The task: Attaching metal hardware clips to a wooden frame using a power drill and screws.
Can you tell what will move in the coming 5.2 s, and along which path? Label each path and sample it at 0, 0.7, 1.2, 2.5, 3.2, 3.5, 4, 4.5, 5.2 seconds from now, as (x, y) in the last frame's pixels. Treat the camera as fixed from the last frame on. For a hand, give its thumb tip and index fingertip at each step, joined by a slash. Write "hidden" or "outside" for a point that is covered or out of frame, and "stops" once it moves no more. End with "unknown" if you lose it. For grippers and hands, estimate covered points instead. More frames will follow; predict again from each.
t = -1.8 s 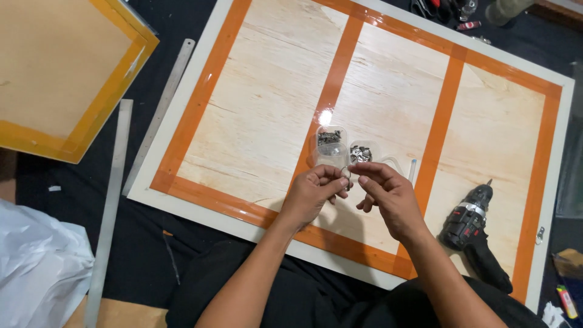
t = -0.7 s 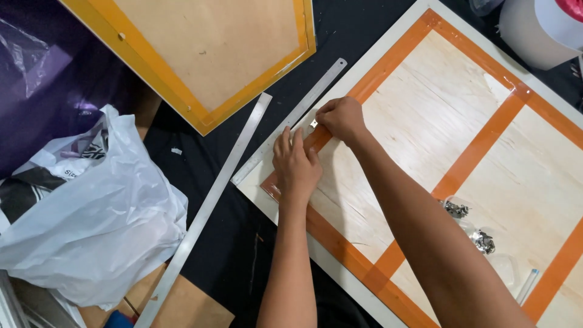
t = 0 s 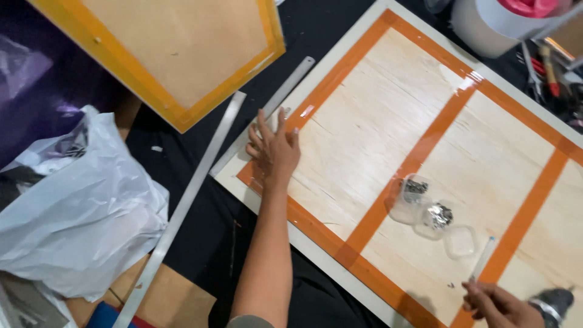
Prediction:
black cordless drill: (552, 305) (552, 305) (559, 326) (490, 266) (461, 276) (461, 277) (470, 272) (389, 207) (369, 178)
left hand: (294, 130)/(282, 111) (450, 289)/(450, 277) (453, 276)/(447, 274) (353, 179)/(357, 178) (404, 205)/(408, 205) (406, 208)/(409, 208) (409, 209)/(413, 210) (344, 153)/(348, 158) (322, 141)/(326, 150)
right hand: (473, 288)/(466, 286) (498, 292)/(490, 285) outside/(557, 318) (474, 290)/(478, 290) (446, 295)/(448, 296) (444, 294)/(447, 292) (449, 295)/(443, 282) (390, 253)/(382, 185) (418, 198)/(351, 168)

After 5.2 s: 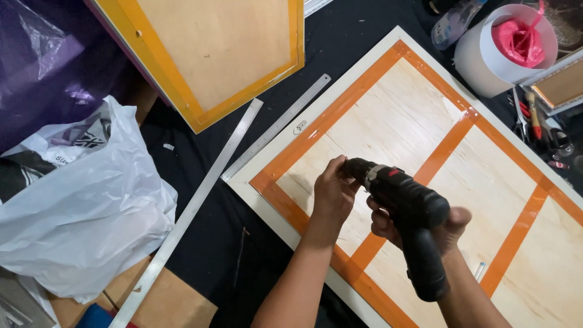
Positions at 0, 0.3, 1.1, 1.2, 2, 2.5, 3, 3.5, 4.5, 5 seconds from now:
black cordless drill: (401, 196) (425, 204) (428, 235) (426, 232) (393, 168) (373, 155) (376, 166) (381, 172) (390, 185) (408, 202)
small dark screw: hidden hidden (372, 174) (369, 174) (346, 127) (328, 119) (330, 128) (334, 134) (344, 141) (358, 157)
left hand: (344, 156)/(347, 164) (355, 158)/(360, 164) (373, 167)/(371, 172) (371, 167)/(368, 173) (294, 128)/(292, 123) (298, 125)/(294, 128) (299, 125)/(295, 130) (298, 124)/(293, 128) (294, 121)/(286, 120) (362, 155)/(361, 162)
right hand: (451, 218)/(382, 184) (461, 193)/(390, 190) (424, 203)/(372, 173) (421, 203)/(368, 174) (385, 135)/(354, 144) (363, 123)/(340, 137) (366, 136)/(340, 147) (374, 144)/(344, 151) (387, 153)/(356, 165) (395, 170)/(362, 176)

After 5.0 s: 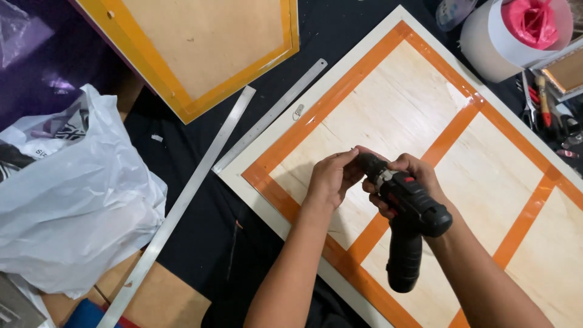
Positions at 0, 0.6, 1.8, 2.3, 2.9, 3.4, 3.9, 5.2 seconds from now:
black cordless drill: (407, 197) (389, 163) (453, 269) (454, 269) (451, 271) (438, 256) (448, 252) (339, 89)
small dark screw: (354, 149) hidden hidden hidden hidden hidden hidden (301, 109)
left hand: (359, 147)/(358, 153) (333, 149)/(333, 156) (321, 114)/(312, 111) (298, 110)/(297, 108) (380, 181)/(379, 175) (392, 183)/(393, 186) (399, 186)/(394, 185) (315, 122)/(305, 108)
right hand: (394, 163)/(359, 169) (432, 121)/(356, 128) (430, 299)/(423, 273) (450, 303)/(452, 297) (439, 292)/(435, 289) (418, 279)/(420, 271) (424, 276)/(428, 269) (343, 114)/(335, 107)

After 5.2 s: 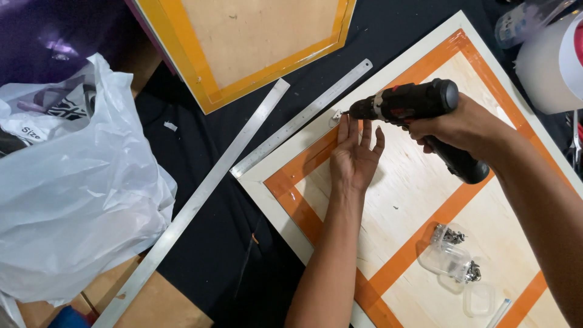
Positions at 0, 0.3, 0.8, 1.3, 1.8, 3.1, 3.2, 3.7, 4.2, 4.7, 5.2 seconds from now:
black cordless drill: (410, 102) (408, 95) (402, 93) (401, 90) (394, 83) (383, 73) stops
left hand: (359, 131)/(346, 112) (357, 130)/(345, 111) (356, 128)/(344, 111) (352, 126)/(344, 109) (348, 127)/(344, 112) (329, 128)/(326, 112) (326, 131)/(326, 114) (329, 123)/(324, 114) stops
right hand: (411, 134)/(397, 122) (413, 127)/(406, 115) (408, 123)/(399, 109) (406, 119)/(401, 106) (399, 114)/(396, 110) (396, 104)/(402, 109) (394, 105)/(396, 104) (391, 109)/(391, 106) (395, 110)/(391, 107) (391, 110)/(389, 107) (391, 110)/(386, 106)

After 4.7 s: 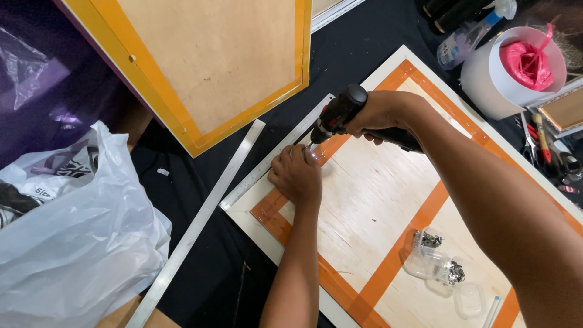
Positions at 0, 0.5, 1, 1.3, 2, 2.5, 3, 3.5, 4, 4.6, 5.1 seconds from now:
black cordless drill: (341, 111) (340, 111) (339, 113) (336, 112) (334, 110) (331, 114) (499, 293) (462, 321) (461, 316) (474, 322) (480, 324)
small dark screw: (373, 220) (373, 220) (373, 220) (373, 220) (373, 220) (373, 220) (373, 220) (396, 230) (422, 241) (431, 256) (431, 258)
left hand: (304, 152)/(302, 149) (305, 152)/(302, 149) (304, 152)/(302, 149) (304, 151)/(302, 149) (305, 151)/(303, 148) (305, 153)/(304, 151) (360, 175)/(360, 164) (360, 221)/(366, 220) (422, 237)/(420, 239) (429, 255)/(429, 253) (430, 257)/(429, 256)
right hand: (354, 137)/(353, 134) (353, 138)/(349, 134) (351, 137)/(350, 134) (352, 137)/(350, 134) (352, 134)/(351, 129) (353, 132)/(355, 128) (482, 319)/(487, 320) outside outside outside outside

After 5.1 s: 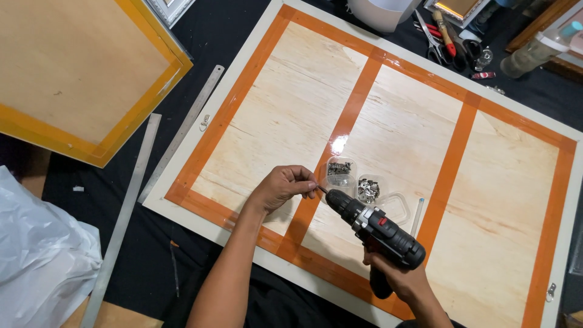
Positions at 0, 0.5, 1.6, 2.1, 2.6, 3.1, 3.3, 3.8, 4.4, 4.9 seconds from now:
black cordless drill: (379, 230) (377, 230) (374, 211) (251, 138) (227, 105) (216, 94) (220, 92) (206, 70) (195, 65) (189, 67)
small dark screw: (319, 187) (316, 189) (311, 169) (214, 131) (201, 117) (200, 117) (199, 117) (183, 116) (181, 116) (175, 115)
left hand: (316, 185)/(316, 185) (315, 185)/(317, 185) (305, 164)/(310, 166) (216, 130)/(221, 131) (219, 126)/(210, 115) (224, 125)/(208, 112) (221, 124)/(207, 111) (216, 123)/(211, 113) (213, 121)/(216, 115) (212, 121)/(216, 114)
right hand: (368, 254)/(368, 255) (365, 256)/(365, 256) (364, 237)/(369, 232) (251, 156)/(275, 164) (227, 126)/(238, 127) (221, 118)/(229, 114) (231, 110)/(228, 106) (219, 92)/(223, 93) (215, 81)/(225, 82) (211, 81)/(219, 81)

